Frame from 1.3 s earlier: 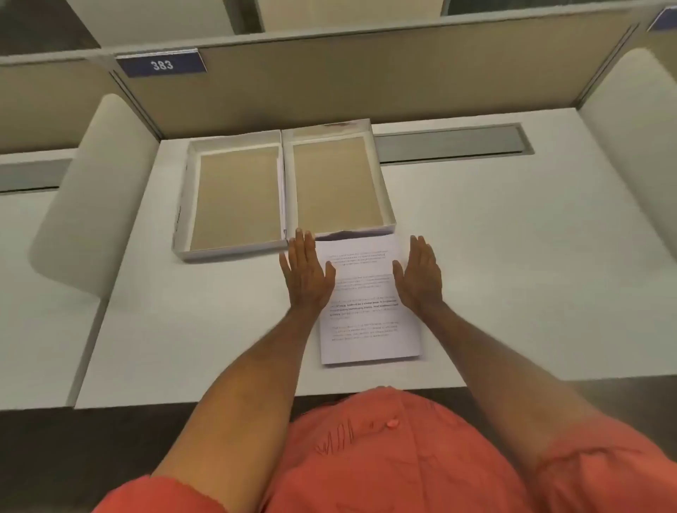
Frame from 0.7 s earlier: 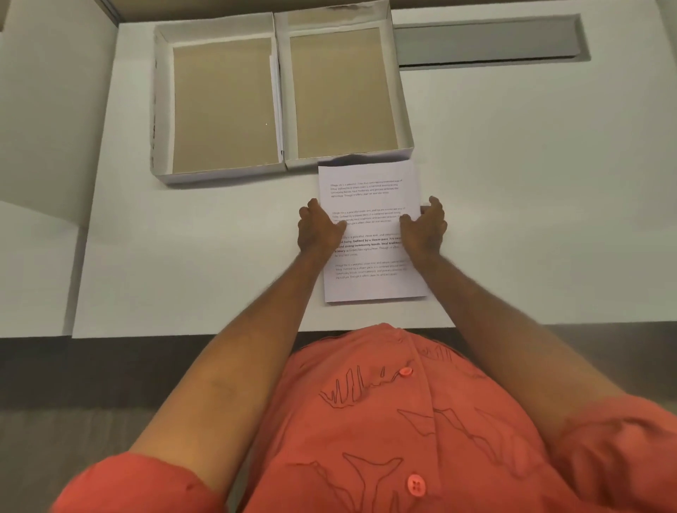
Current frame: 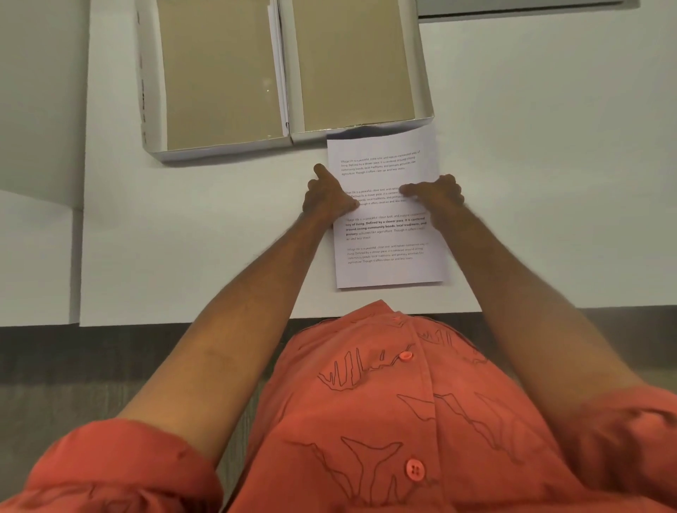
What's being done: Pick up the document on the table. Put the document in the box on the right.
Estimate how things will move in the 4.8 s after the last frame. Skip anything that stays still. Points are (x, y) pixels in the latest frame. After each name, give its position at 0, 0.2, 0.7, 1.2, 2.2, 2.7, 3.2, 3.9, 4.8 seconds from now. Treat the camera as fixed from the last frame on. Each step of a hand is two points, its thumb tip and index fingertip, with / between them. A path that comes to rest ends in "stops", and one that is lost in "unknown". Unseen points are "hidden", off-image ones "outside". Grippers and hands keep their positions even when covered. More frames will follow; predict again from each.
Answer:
stack of printed white paper: (386, 207) (387, 208) (387, 207) (385, 206) (403, 190) (406, 186) (399, 148) (345, 22) (344, 38)
left hand: (357, 204)/(324, 180) (357, 205)/(325, 179) (357, 205)/(326, 179) (356, 203)/(325, 181) (361, 206)/(358, 169) (362, 214)/(358, 176) (350, 192)/(350, 176) (319, 61)/(311, 56) (329, 87)/(310, 57)
right hand: (401, 187)/(430, 187) (400, 191)/(434, 185) (404, 185)/(420, 180) (414, 189)/(414, 178) (446, 202)/(452, 166) (435, 212)/(436, 194) (420, 191)/(418, 163) (388, 62)/(393, 52) (386, 81)/(390, 60)

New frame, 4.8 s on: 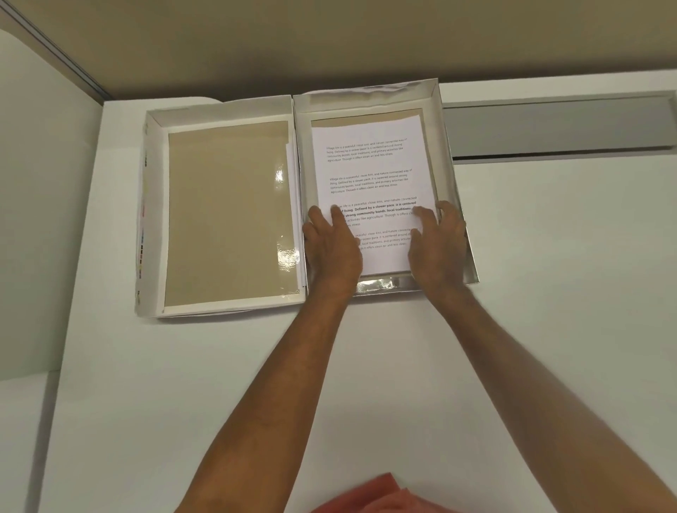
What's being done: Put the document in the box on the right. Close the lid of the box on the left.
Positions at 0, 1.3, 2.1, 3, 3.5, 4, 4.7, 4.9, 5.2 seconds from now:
hinged cardboard box lid with floral trim: (226, 209) (224, 210) (234, 144) (381, 181) (383, 187) (382, 191) (379, 194) stops
left hand: (352, 238)/(331, 206) (241, 307)/(189, 320) (291, 280)/(221, 258) (374, 289)/(392, 256) (344, 299)/(341, 257) (345, 302)/(343, 262) (342, 300)/(341, 261) (340, 298)/(339, 260) (352, 303)/(337, 259)
right hand: (417, 234)/(422, 210) (301, 296)/(300, 264) (327, 278)/(317, 258) (485, 245)/(484, 232) (485, 264)/(471, 244) (474, 270)/(471, 273) (469, 268)/(464, 285) (467, 265)/(460, 284) (462, 271)/(476, 250)

